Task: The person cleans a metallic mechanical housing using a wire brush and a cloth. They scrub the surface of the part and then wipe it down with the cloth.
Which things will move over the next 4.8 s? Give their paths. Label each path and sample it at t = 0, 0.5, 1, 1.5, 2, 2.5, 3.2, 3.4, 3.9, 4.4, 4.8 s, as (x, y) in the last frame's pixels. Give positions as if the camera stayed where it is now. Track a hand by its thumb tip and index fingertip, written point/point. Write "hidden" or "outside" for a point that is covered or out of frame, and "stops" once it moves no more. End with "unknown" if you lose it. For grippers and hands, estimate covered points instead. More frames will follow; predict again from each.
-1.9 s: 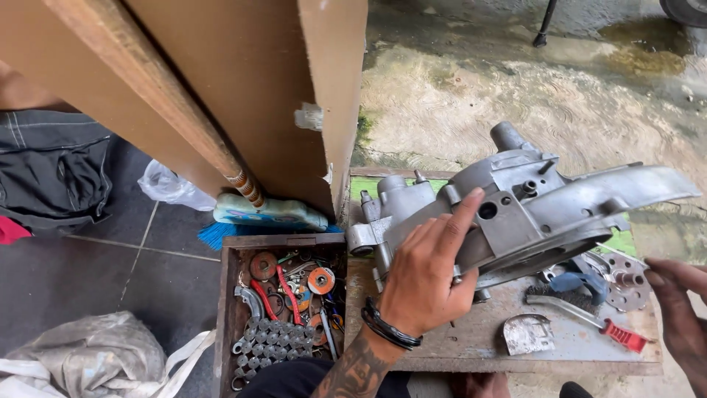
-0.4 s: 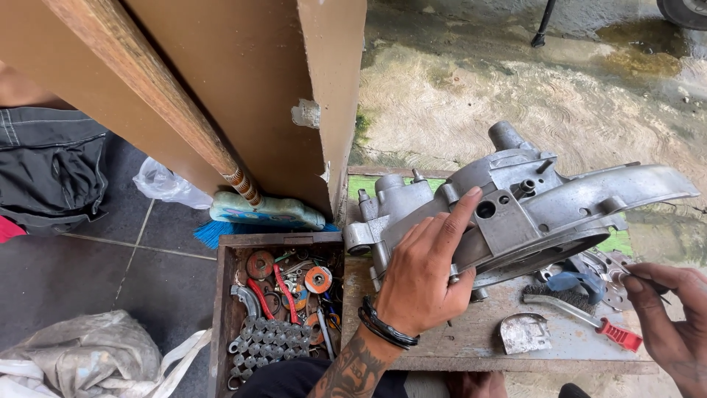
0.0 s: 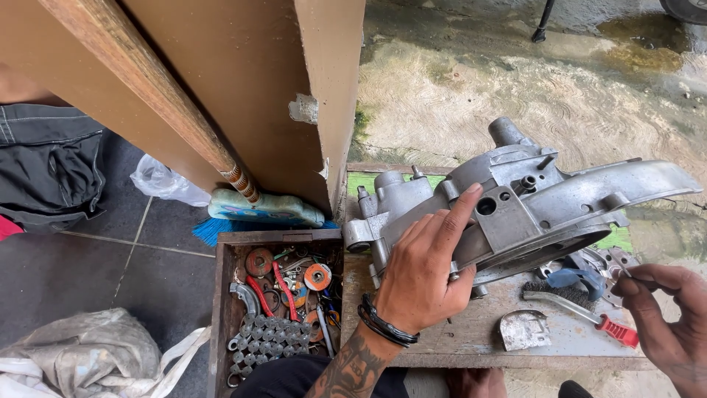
silver metal engine housing: (508, 212) (510, 215) (519, 235) (515, 238) (517, 233) stops
thin metal rod: (626, 272) (609, 276) (568, 272) hidden hidden hidden hidden hidden hidden hidden hidden
left hand: (464, 264)/(474, 190) (467, 262)/(475, 190) (473, 253)/(473, 196) (501, 255)/(490, 205) stops
right hand: (627, 286)/(635, 270) (618, 286)/(619, 275) (621, 303)/(606, 286) (589, 235)/(588, 230) (584, 225)/(572, 218) (574, 230)/(572, 218) (576, 226)/(561, 218) (584, 228)/(566, 224) (587, 231)/(569, 223) (585, 229)/(569, 225) (582, 228)/(565, 229)

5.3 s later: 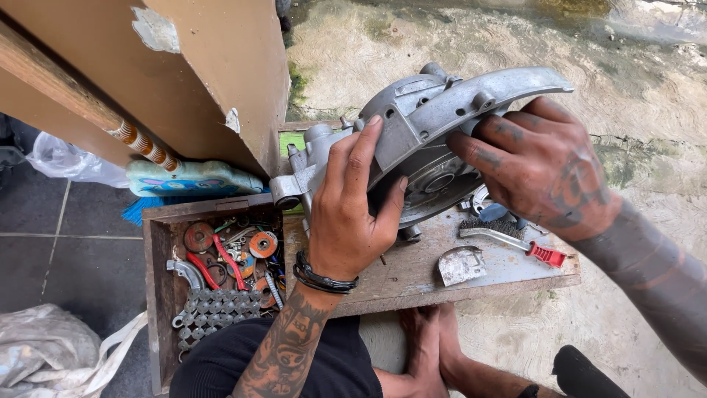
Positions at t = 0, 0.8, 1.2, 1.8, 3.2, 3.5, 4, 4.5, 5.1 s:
silver metal engine housing: (409, 146) (411, 145) (409, 147) (408, 145) (407, 144) (406, 145) (407, 144) (415, 145) (433, 152)
thin metal rod: hidden hidden hidden (438, 144) (440, 143) (441, 143) (453, 143) hidden hidden
right hand: (476, 136)/(456, 145) (477, 138)/(452, 142) (477, 139)/(451, 144) (471, 139)/(454, 140) (483, 138)/(461, 138) (481, 141)/(461, 141) (482, 144)/(473, 141) (554, 213)/(549, 201) (394, 273)/(392, 272)

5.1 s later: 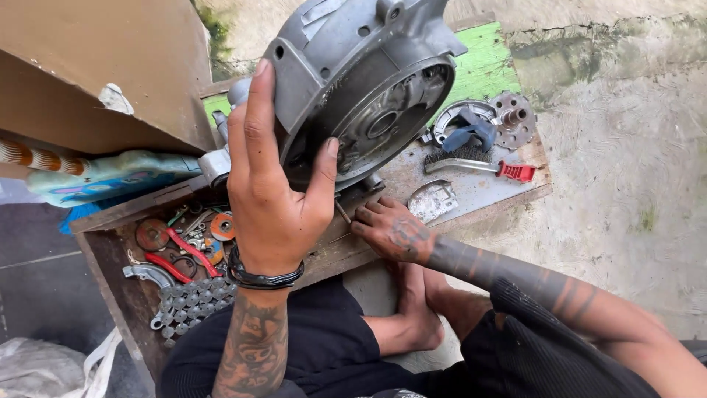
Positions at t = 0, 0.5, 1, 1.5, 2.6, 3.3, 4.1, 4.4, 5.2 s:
silver metal engine housing: (348, 94) (339, 91) (331, 87) (327, 89) (328, 100) (330, 93) (327, 93) (328, 98) (333, 92)
blue-gray cloth: (468, 130) (468, 130) (484, 117) hidden (463, 24) (356, 58) (301, 74) (354, 58) (441, 53)
left hand: (328, 137)/(265, 73) (327, 137)/(263, 70) (326, 138)/(259, 67) (325, 145)/(256, 73) (315, 156)/(256, 73) stops
right hand: (360, 228)/(359, 228) (461, 141)/(479, 113) (490, 122)/(493, 120) (364, 151)/(357, 132) (509, 15)/outside (416, 64)/(417, 34) (398, 87)/(408, 45) (439, 66)/(443, 41) (451, 69)/(463, 41)

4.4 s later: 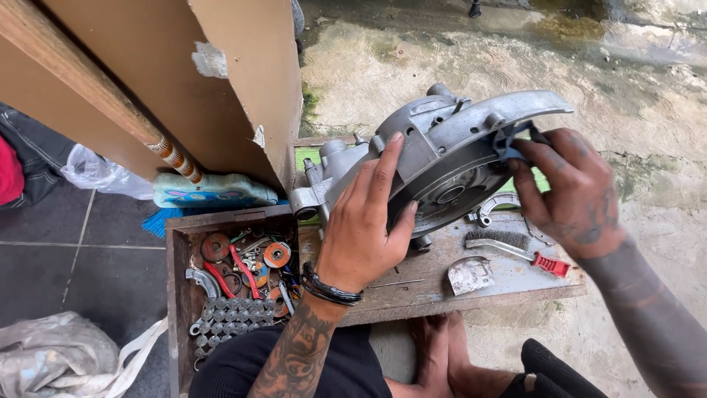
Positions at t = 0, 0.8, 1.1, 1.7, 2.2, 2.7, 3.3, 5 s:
blue-gray cloth: (514, 144) (532, 151) (543, 158) (565, 149) (553, 147) (607, 179) (538, 237) (489, 247)
left hand: (413, 202)/(398, 137) (411, 202)/(399, 136) (411, 200)/(400, 137) (412, 206)/(396, 138) (411, 206)/(396, 136) (421, 217)/(399, 145) (501, 265)/(516, 236) (498, 267)/(497, 215)
right hand: (511, 158)/(516, 142) (516, 162)/(528, 145) (535, 151)/(527, 129) (545, 147)/(559, 161) (551, 161)/(559, 157) (586, 175)/(572, 178) (555, 222)/(535, 203) unknown

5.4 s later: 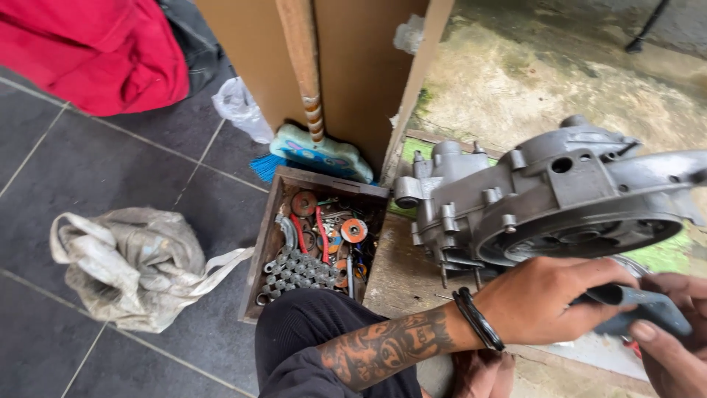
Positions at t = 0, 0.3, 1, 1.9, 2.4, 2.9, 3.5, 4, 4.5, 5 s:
silver metal engine housing: (558, 193) (558, 193) (558, 193) (558, 193) (558, 193) (558, 197) (550, 188) (548, 191) stops
blue-gray cloth: (641, 310) (640, 305) (648, 323) (642, 308) hidden hidden hidden (665, 193) (655, 205) outside
left hand: (626, 308)/(635, 286) (607, 300)/(637, 280) (617, 310)/(635, 303) (617, 301)/(635, 295) (585, 253)/(595, 243) (566, 220)/(550, 151) (556, 209)/(553, 157) (546, 210)/(544, 164) stops
right hand: (642, 323)/(658, 283) (653, 298)/(663, 296) (623, 321)/(620, 288) unknown

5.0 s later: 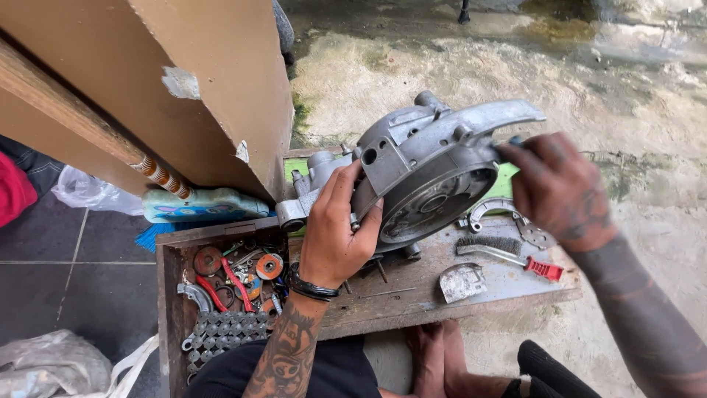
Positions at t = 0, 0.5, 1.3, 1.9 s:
left hand: (377, 200)/(365, 160) (380, 198)/(370, 162) (382, 195)/(377, 160) (378, 201)/(372, 174)
right hand: (512, 162)/(500, 155) (514, 151)/(473, 145) (530, 145)/(506, 147) (524, 153)/(501, 156)

